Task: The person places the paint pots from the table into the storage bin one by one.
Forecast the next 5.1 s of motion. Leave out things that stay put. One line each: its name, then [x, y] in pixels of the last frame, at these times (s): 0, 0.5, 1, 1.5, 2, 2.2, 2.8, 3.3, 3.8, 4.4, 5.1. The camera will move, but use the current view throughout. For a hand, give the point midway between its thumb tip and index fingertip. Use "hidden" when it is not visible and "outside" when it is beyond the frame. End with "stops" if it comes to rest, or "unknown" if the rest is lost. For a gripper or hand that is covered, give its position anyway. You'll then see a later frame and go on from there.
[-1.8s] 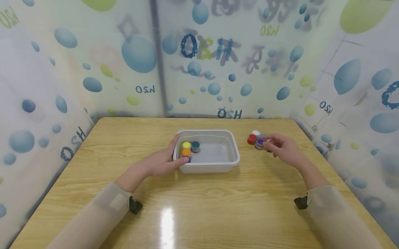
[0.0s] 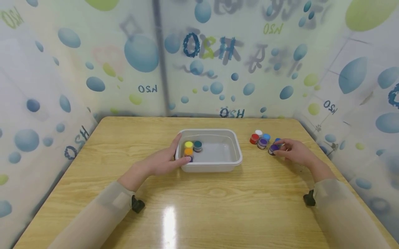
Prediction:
dark purple paint pot: [274, 149] [271, 146] [253, 143] [227, 144] [206, 145] [199, 146] [198, 149] [198, 152] stops
right hand: [271, 149] [269, 146] [250, 143] [226, 145] [203, 146] [197, 145] [195, 148] [194, 151] [193, 152] [193, 152] [193, 144]

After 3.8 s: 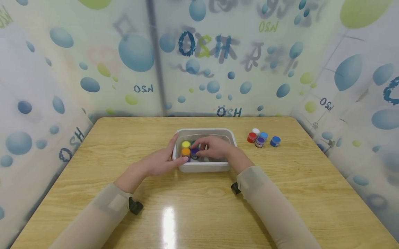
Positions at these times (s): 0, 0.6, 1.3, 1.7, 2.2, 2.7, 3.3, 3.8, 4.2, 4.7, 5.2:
blue paint pot: [275, 141] [275, 141] [275, 141] [275, 141] [275, 141] [275, 141] [275, 141] [275, 141] [276, 142] [275, 135] [247, 136]
right hand: [190, 152] [190, 152] [190, 144] [205, 138] [235, 139] [260, 138] [277, 138] [273, 139] [273, 142] [272, 135] [245, 136]

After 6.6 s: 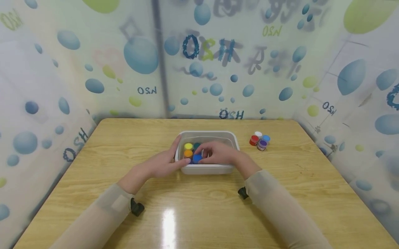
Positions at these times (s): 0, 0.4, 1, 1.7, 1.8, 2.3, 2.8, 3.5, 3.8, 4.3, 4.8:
right hand: [193, 160] [193, 160] [193, 161] [193, 161] [193, 161] [198, 150] [228, 147] [264, 147] [267, 145] [260, 144] [258, 148]

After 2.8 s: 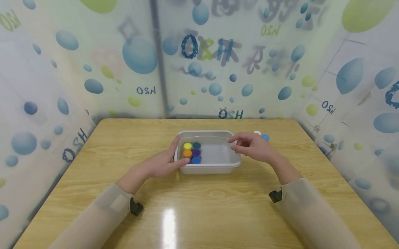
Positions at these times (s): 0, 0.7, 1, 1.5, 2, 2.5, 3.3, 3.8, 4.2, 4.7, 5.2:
purple paint pot with pale rim: [261, 145] [261, 145] [261, 145] [261, 144] [261, 148] [261, 152] [245, 138] [223, 137] [211, 138] [208, 141] [208, 144]
right hand: [227, 146] [263, 147] [266, 144] [259, 143] [257, 148] [257, 153] [242, 138] [219, 137] [207, 139] [204, 141] [204, 144]

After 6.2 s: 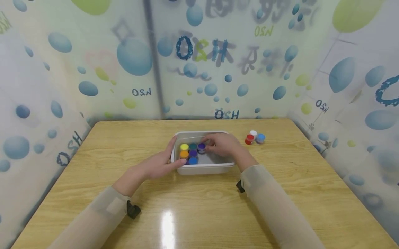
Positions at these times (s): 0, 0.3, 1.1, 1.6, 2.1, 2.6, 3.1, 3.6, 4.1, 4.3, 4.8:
right hand: [200, 147] [200, 147] [200, 147] [203, 138] [223, 137] [242, 141] [257, 142] [267, 141] [261, 138] [260, 137] [258, 140]

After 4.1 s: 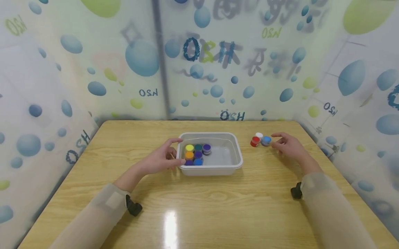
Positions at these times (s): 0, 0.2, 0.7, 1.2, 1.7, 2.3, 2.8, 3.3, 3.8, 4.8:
light blue paint pot: [266, 141] [266, 141] [267, 142] [269, 141] [253, 140] [225, 143] [212, 145] [210, 149] [210, 155] [209, 156]
right hand: [267, 140] [265, 139] [264, 142] [266, 140] [250, 140] [223, 143] [209, 146] [206, 149] [206, 154] [205, 154]

